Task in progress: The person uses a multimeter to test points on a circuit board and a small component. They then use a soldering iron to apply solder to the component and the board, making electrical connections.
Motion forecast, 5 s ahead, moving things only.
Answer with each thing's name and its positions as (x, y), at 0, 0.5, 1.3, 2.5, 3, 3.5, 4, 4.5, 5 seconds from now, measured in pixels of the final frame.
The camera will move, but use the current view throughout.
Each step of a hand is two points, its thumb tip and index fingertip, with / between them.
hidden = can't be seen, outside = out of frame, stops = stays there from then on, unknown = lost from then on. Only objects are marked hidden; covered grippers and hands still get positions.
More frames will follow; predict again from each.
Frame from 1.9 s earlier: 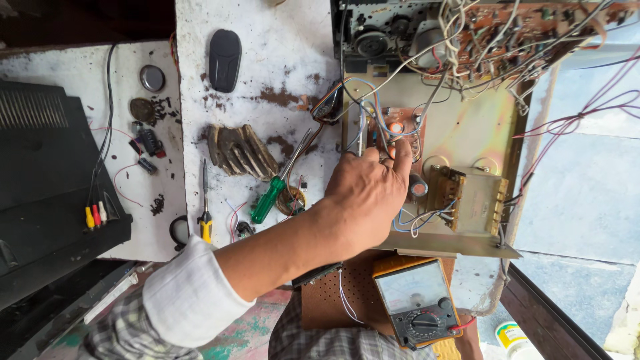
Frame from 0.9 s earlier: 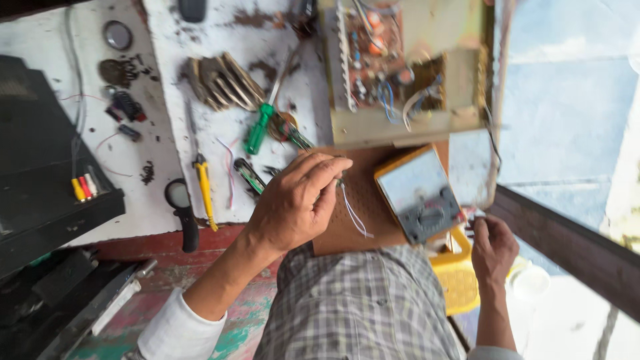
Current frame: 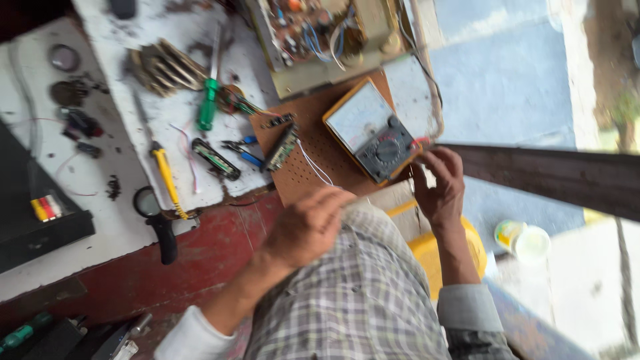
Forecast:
red multimeter probe with lead: hidden hidden hidden hidden (442, 159) (594, 117) (547, 57) (421, 41) outside
black multimeter probe with lead: hidden hidden (552, 151) (268, 146) hidden hidden hidden outside outside
left hand: (337, 213)/(348, 198) (419, 205)/(424, 194) (408, 194)/(406, 195) (251, 146)/(256, 140) (424, 180)/(442, 154) (424, 151)/(430, 146) (266, 50)/(251, 22) (243, 5)/(253, 18) (253, 10)/(258, 10)
right hand: (418, 168)/(424, 154) (438, 197)/(436, 184) (557, 138)/(553, 137) (416, 145)/(421, 130) (440, 166)/(437, 158) (568, 117)/(565, 108) (599, 39)/(549, 62) outside/(415, 42) outside

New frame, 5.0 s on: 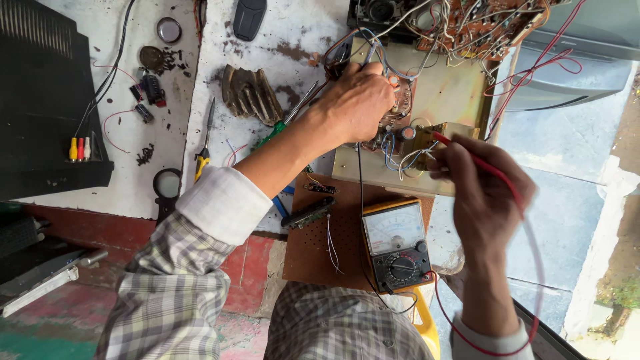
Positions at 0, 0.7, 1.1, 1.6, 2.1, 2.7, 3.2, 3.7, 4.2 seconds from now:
red multimeter probe with lead: (462, 153) (412, 123) (399, 123) (396, 119) stops
right hand: (458, 152)/(455, 141) (403, 123)/(403, 116) (393, 124)/(391, 121) (391, 120)/(387, 123) (392, 119)/(386, 124) (393, 118)/(386, 121) (389, 118)/(382, 124) (392, 117)/(386, 120) (392, 115)/(385, 119)

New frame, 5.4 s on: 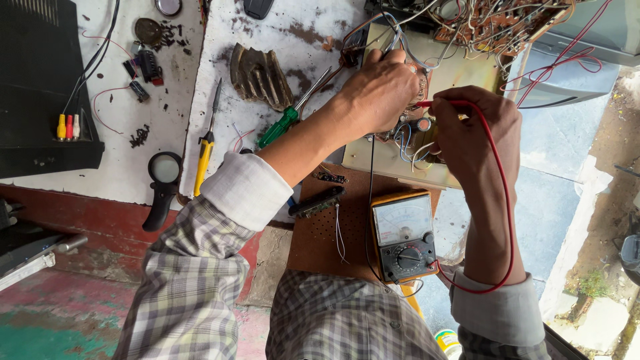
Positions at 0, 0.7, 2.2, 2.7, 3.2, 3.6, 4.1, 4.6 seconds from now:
red multimeter probe with lead: (442, 103) (425, 111) (485, 189) (438, 246) (434, 237) (442, 244) (431, 128) (426, 117)
right hand: (440, 102)/(436, 101) (412, 109)/(408, 106) (498, 192)/(480, 190) (409, 268)/(423, 255) (413, 262)/(419, 252) (436, 262)/(433, 245) (427, 132)/(422, 124) (414, 118)/(406, 117)

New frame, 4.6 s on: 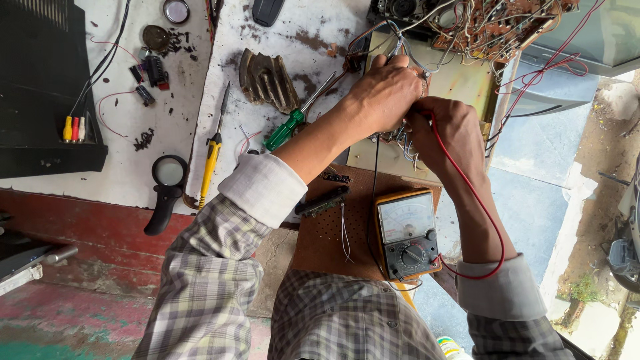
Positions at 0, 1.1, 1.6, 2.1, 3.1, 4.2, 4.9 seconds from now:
red multimeter probe with lead: (428, 113) (430, 110) (431, 110) (433, 112) (431, 111) (444, 126) (490, 263)
black multimeter probe with lead: (394, 51) (393, 52) (394, 49) (394, 50) (394, 50) (394, 54) (388, 191)
left hand: (397, 105)/(406, 102) (396, 103)/(405, 102) (387, 94)/(401, 99) (397, 104)/(400, 99) (394, 100)/(402, 100) (382, 95)/(392, 107) (379, 191)/(383, 185)
right hand: (416, 114)/(408, 114) (421, 112)/(406, 110) (422, 110)/(408, 106) (418, 110)/(410, 105) (423, 115)/(409, 107) (444, 123)/(438, 119) (503, 270)/(501, 251)

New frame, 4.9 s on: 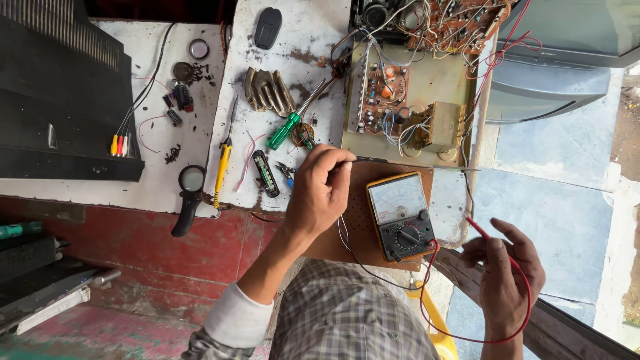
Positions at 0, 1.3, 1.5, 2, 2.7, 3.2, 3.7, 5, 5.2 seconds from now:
red multimeter probe with lead: (484, 235) (483, 264) (515, 275) hidden hidden hidden hidden hidden hidden
left hand: (351, 160)/(353, 154) (449, 261)/(456, 238) (365, 149)/(367, 143) (344, 91)/(347, 88) (387, 89)/(393, 106) (384, 105)/(394, 109) (381, 103)/(392, 109) (378, 95)/(384, 106) (378, 95)/(388, 103)
right hand: (497, 240)/(494, 223) (473, 262)/(468, 250) (497, 269)/(495, 264) (505, 290)/(528, 262) (493, 290)/(503, 275) (493, 290)/(503, 275) (489, 287)/(500, 272) (477, 273)/(488, 260) (477, 275)/(487, 262)

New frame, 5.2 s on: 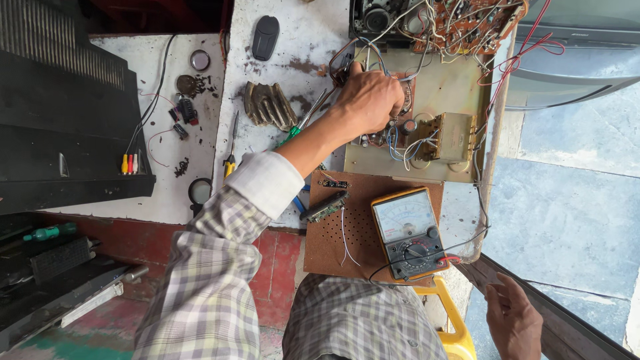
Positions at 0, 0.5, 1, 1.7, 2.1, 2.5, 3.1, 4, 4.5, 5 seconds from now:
left hand: (378, 107)/(389, 116) (339, 86)/(343, 75) (306, 128)/(304, 119) (311, 155)/(310, 146) (318, 181)/(316, 173) (338, 184)/(337, 175) (352, 233)/(354, 224) (381, 285)/(390, 269) (352, 248)/(349, 236) (390, 290)/(400, 289)
right hand: (490, 291)/(501, 276) (495, 284)/(503, 272) (487, 263)/(492, 253) (486, 255)/(490, 253) (497, 256)/(502, 258) (509, 261)/(514, 265) (464, 286)/(468, 283) (456, 290)/(455, 284) (472, 281)/(489, 270) (435, 267)/(446, 252)

